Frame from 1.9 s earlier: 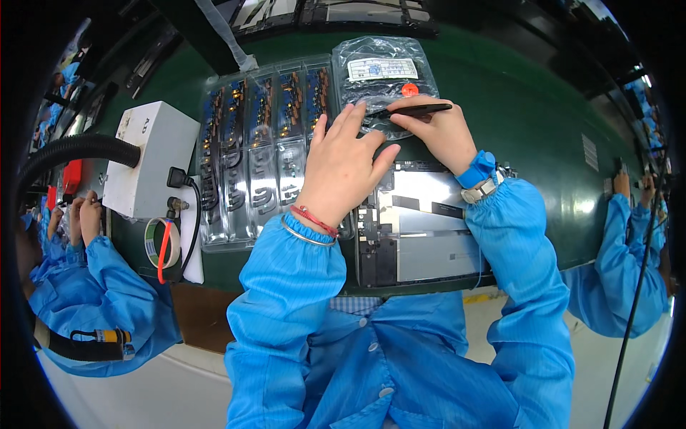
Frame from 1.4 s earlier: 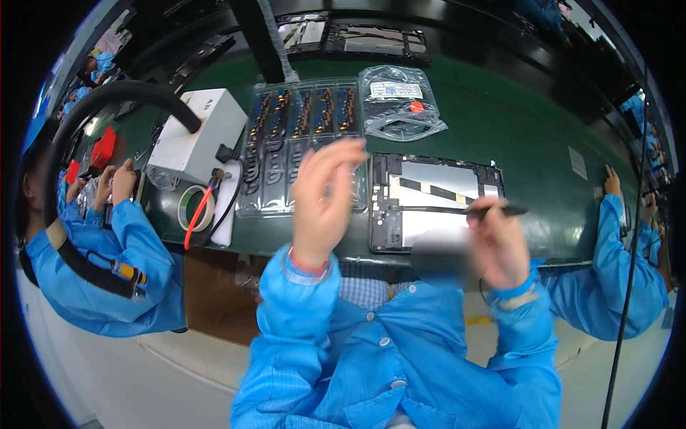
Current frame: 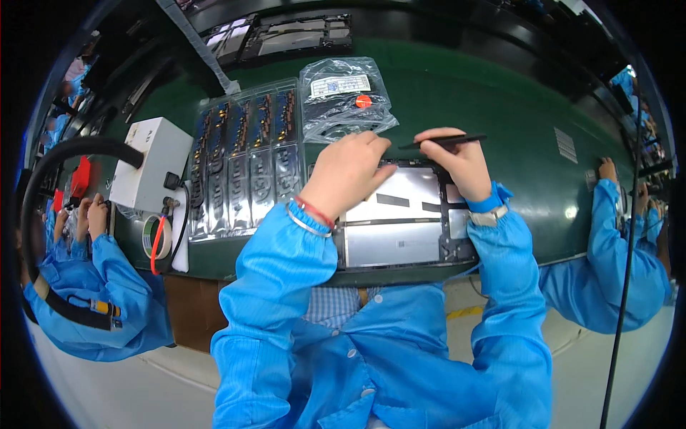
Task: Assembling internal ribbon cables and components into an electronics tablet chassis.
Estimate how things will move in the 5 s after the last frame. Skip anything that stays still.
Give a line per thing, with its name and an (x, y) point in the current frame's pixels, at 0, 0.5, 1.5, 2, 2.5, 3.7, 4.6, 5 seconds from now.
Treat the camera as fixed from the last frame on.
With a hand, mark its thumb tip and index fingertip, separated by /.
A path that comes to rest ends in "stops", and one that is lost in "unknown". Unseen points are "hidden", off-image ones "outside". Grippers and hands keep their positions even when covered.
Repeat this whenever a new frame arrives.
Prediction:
black tweezers: (445, 140) (438, 154) (438, 158) (466, 144) (532, 259) (414, 270) (357, 319) (344, 331)
thin black ribbon cable: hidden hidden hidden hidden hidden (349, 271) (355, 260) (291, 289)
left hand: (386, 168)/(382, 144) (386, 178)/(391, 157) unknown
right hand: (422, 145)/(418, 137) (413, 163)/(409, 155) (414, 164)/(408, 155) (434, 151)/(430, 152) (507, 247)/(496, 245) (360, 284)/(349, 263) (353, 302)/(345, 283) (339, 321)/(322, 301)

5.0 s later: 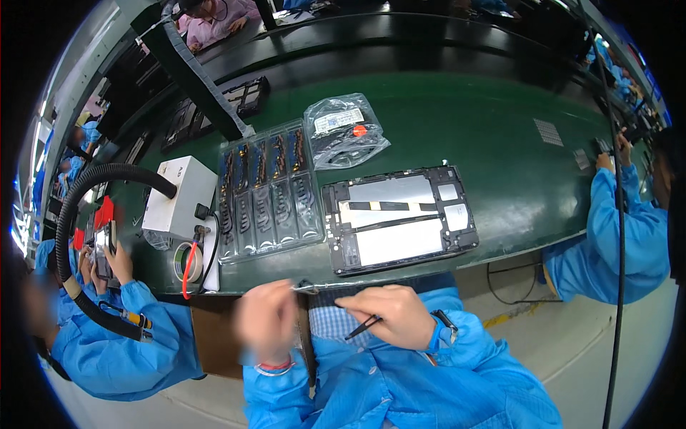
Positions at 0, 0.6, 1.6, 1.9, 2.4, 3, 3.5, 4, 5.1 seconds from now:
black tweezers: (363, 326) (371, 340) (404, 305) (403, 307) (429, 310) (486, 210) (409, 190) (406, 202) (470, 159)
thin black ribbon cable: (313, 290) (333, 320) (353, 284) (355, 285) (378, 292) (386, 219) (389, 176) (389, 178) (417, 170)
left hand: (286, 292)/(286, 287) (241, 333)/(239, 331) (348, 287)/(341, 277) (348, 283)/(344, 275) (270, 216)/(269, 213) (304, 173)/(313, 156) (387, 185)/(387, 140) (385, 187)/(385, 137) (366, 198)/(389, 178)
right hand: (358, 318)/(341, 299) (350, 341)/(342, 329) (360, 300)/(358, 289) (359, 297)/(357, 285) (384, 297)/(384, 288) (463, 202)/(461, 194) (403, 178)/(400, 172) (402, 188)/(399, 177) (451, 170)/(454, 163)

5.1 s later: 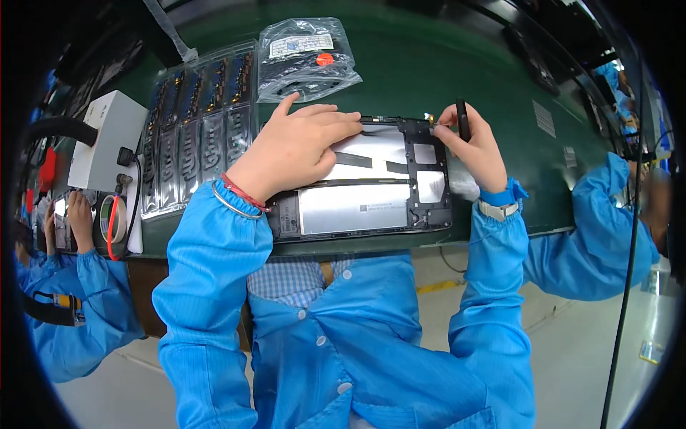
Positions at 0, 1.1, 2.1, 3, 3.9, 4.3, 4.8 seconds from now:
black tweezers: (463, 121) (457, 140) (381, 142) (429, 133) (411, 112) (403, 104) (373, 143)
open tablet chassis: (354, 177) (354, 177) (344, 174) (341, 218) (390, 377) (326, 196) (340, 183)
thin black ribbon cable: (394, 119) (416, 126) hidden hidden hidden hidden hidden
flat grey padded tray: hidden hidden hidden (252, 206) (252, 206) (252, 206) (303, 187)
left hand: (321, 143)/(356, 122) (363, 148)/(372, 145) (340, 261)/(361, 238) (411, 249)/(414, 242) (371, 304)/(423, 299) (435, 227)/(428, 206) (331, 297)/(349, 265)
right hand: (437, 128)/(442, 121) (441, 132)/(446, 112) (395, 136)/(366, 118) (434, 144)/(400, 107) (487, 104)/(463, 53) (416, 112)/(384, 91) (386, 144)/(368, 121)

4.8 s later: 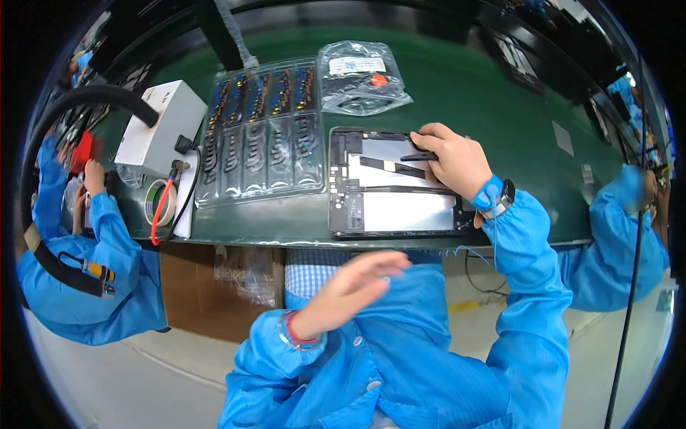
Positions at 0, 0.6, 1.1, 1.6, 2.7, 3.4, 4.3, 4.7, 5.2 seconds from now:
black tweezers: (419, 158) (446, 80) (458, 35) (424, 28) (455, 133) (450, 124) (421, 144) (403, 122) (401, 124)
open tablet chassis: (403, 183) (435, 162) (379, 12) (355, 17) outside stops
flat grey padded tray: (376, 183) (433, 170) (375, 34) (351, 35) outside stops
left hand: (385, 284)/(401, 258) (351, 236)/(339, 207) (280, 223)/(282, 205) (285, 239)/(290, 219) unknown
right hand: (430, 159)/(415, 138) (505, 209)/(504, 185) (439, 31)/(435, 32) (408, 29)/(410, 39) (447, 138)/(431, 106) (431, 103)/(428, 85) (400, 141)/(407, 141) (400, 139)/(403, 125) (403, 144)/(400, 116)

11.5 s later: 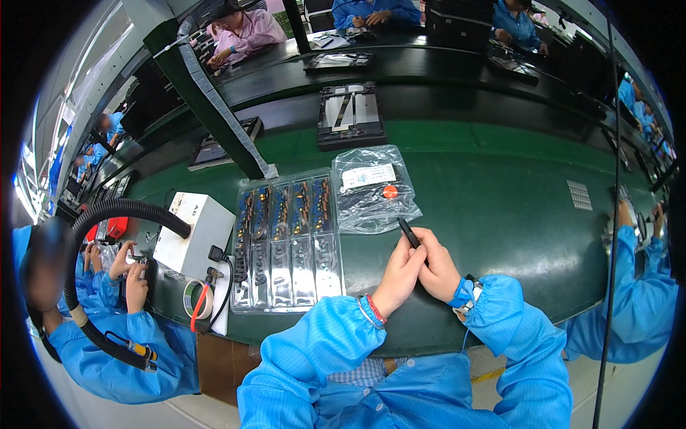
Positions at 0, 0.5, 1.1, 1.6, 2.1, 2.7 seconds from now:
black tweezers: (409, 235) (409, 235) (410, 235) (410, 234) (414, 233) (425, 224)

